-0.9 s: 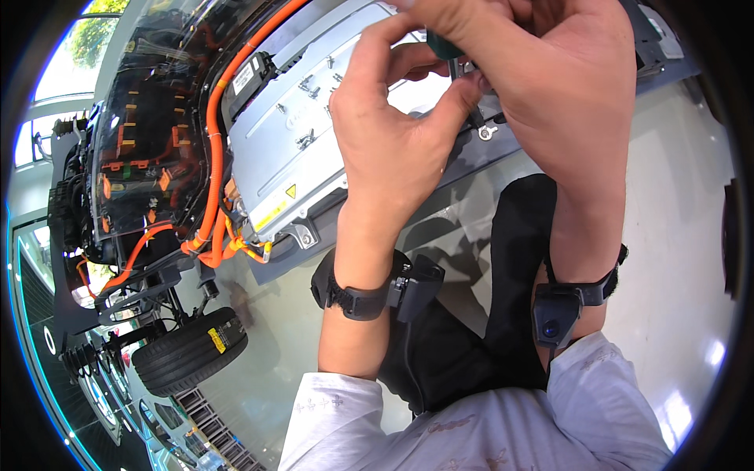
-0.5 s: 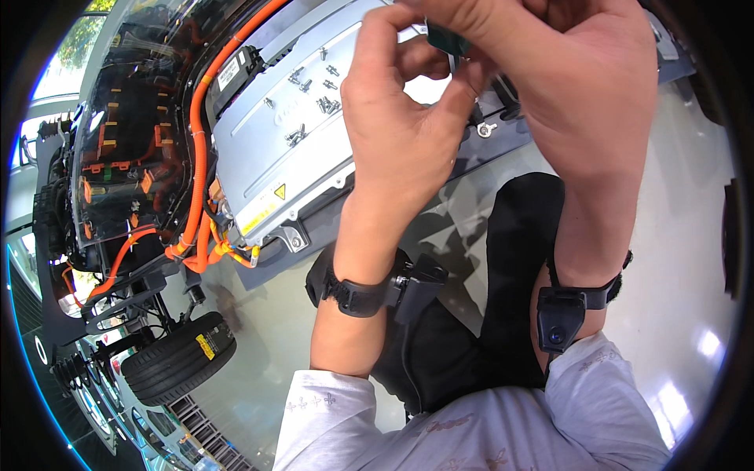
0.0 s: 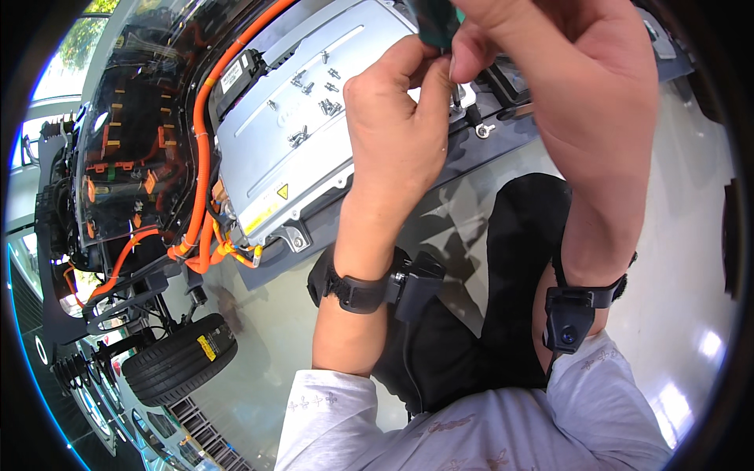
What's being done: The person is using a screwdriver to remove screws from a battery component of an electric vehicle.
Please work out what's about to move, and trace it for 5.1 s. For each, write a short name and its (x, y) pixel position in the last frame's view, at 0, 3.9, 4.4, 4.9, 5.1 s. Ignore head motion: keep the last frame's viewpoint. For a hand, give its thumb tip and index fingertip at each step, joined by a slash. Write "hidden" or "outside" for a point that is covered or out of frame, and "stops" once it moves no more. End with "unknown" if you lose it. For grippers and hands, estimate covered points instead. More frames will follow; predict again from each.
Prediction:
green-handled screwdriver: (437, 28) hidden hidden outside (448, 24)
left hand: (453, 63)/(448, 55) (446, 82)/(448, 70) (446, 66)/(435, 47) (458, 77)/(446, 63) (457, 78)/(451, 64)

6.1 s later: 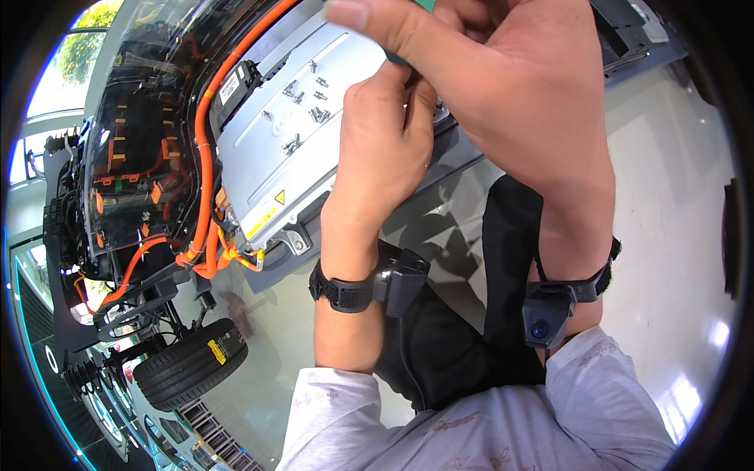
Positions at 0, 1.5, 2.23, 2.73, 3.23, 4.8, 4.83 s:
green-handled screwdriver: (397, 57) (412, 39) (413, 57) (414, 43) (411, 44) (439, 29) (447, 19)
small silver screw: (267, 114) (267, 114) (267, 114) (267, 114) (247, 122) hidden hidden
left hand: (433, 76)/(432, 66) (435, 81)/(430, 80) (436, 87)/(435, 80) (257, 125)/(254, 114) (266, 116)/(263, 108) (330, 67)/(332, 64) (330, 67)/(333, 63)
right hand: (366, 13)/outside outside outside outside outside outside outside

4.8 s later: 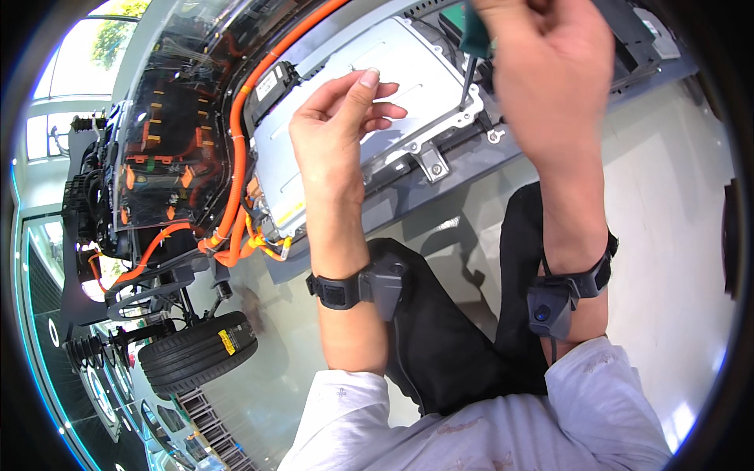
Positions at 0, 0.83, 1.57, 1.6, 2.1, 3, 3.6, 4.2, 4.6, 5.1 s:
green-handled screwdriver: (476, 39) (501, 1) (465, 10) (461, 9) (468, 11) (571, 64) (546, 21) outside (551, 17) outside
small silver screw: hidden (336, 59) (328, 63) (328, 64) (325, 66) (394, 105) (375, 62) (401, 22) (424, 57) (482, 60)
left hand: (371, 73)/(372, 69) (339, 67)/(351, 52) (329, 83)/(335, 76) (328, 83)/(334, 76) (330, 82)/(334, 73) (383, 106)/(396, 100) (352, 91)/(352, 84) (373, 60)/(374, 56) (401, 74)/(409, 63) (443, 79)/(460, 67)
right hand: outside outside outside outside outside (513, 113)/outside (549, 68)/outside (557, 21)/outside (566, 0)/outside unknown

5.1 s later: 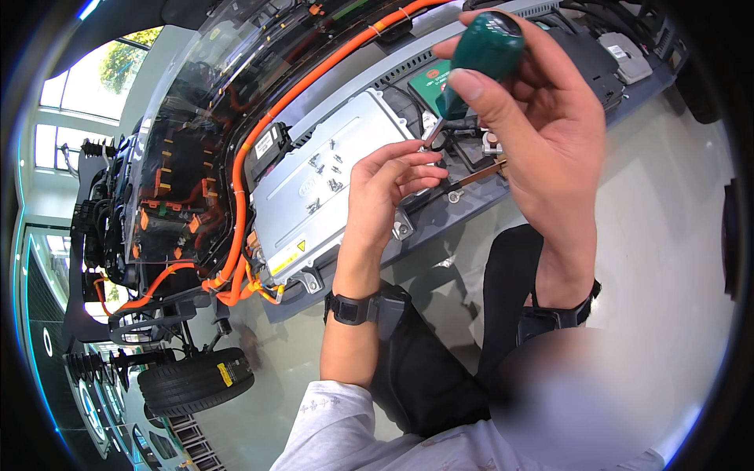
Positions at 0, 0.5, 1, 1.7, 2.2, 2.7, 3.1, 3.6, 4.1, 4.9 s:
green-handled screwdriver: (467, 80) (454, 94) (437, 118) (385, 80) (454, 75) (457, 77) (504, 66) (490, 75) stops
small silver screw: (425, 145) (434, 160) hidden hidden hidden hidden (436, 143) (420, 147) stops
left hand: (404, 155)/(421, 140) (418, 165)/(432, 152) (446, 163)/(437, 159) (428, 158)/(421, 158) (430, 152)/(421, 148) (428, 156)/(418, 148) (441, 149)/(434, 129) (431, 146)/(415, 131) stops
right hand: (450, 70)/(467, 16) (446, 100)/(452, 48) (446, 105)/(443, 58) (380, 87)/(386, 46) (447, 79)/(456, 45) (443, 76)/(472, 46) (515, 33)/(533, 18) (517, 34)/(516, 27) (520, 33)/(519, 26) (512, 34)/(509, 26)

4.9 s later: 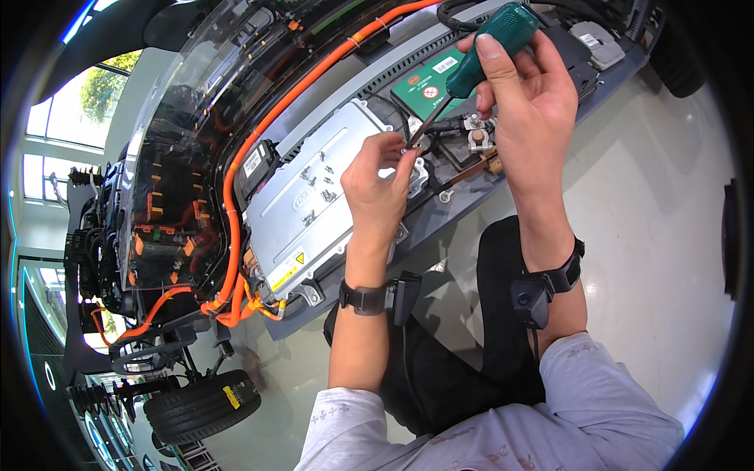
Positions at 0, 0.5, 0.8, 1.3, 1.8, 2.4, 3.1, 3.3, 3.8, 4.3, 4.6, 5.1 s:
green-handled screwdriver: (468, 74) (449, 81) (438, 80) (423, 76) (424, 62) (381, 81) (383, 99) (385, 106) (386, 100) (385, 105) (397, 101) (383, 112)
left hand: (417, 146)/(399, 136) (418, 151)/(404, 145) (423, 155)/(409, 146) (417, 153)/(403, 144) (419, 152)/(409, 144) (404, 141)/(396, 136) (409, 147)/(407, 138) (408, 143)/(407, 137) (417, 144)/(413, 141) (417, 148)/(415, 144) (418, 149)/(416, 142) (409, 141)/(405, 132)
right hand: (485, 35)/(482, 27) (453, 60)/(454, 26) (438, 72)/(433, 37) (425, 76)/(420, 34) (433, 73)/(433, 28) (397, 98)/(391, 66) (396, 126)/(388, 98) (394, 132)/(382, 107) (375, 122)/(371, 101) (381, 126)/(379, 98) (370, 114)/(378, 96) (383, 125)/(380, 95)

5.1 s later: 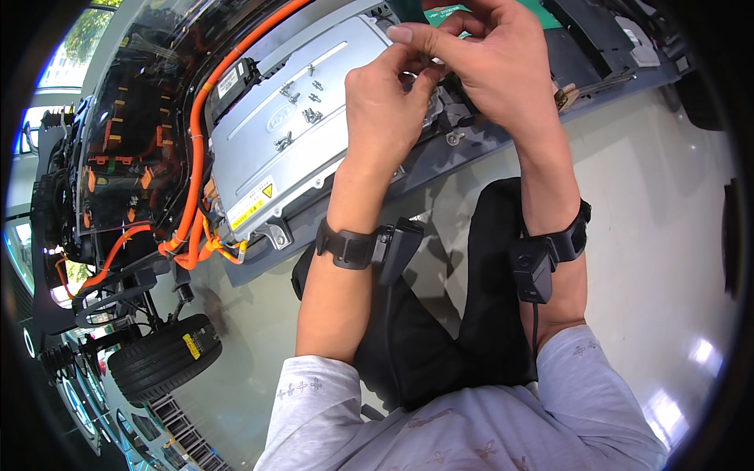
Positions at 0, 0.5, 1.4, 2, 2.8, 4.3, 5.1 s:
green-handled screwdriver: (410, 14) (408, 7) (408, 11) (422, 12) (429, 2) (435, 11) (430, 7)
right hand: (408, 27)/outside (399, 28)/(394, 15) (412, 19)/(408, 6) (405, 16)/(409, 4) (397, 12)/(392, 11) (427, 6)/outside (449, 6)/outside

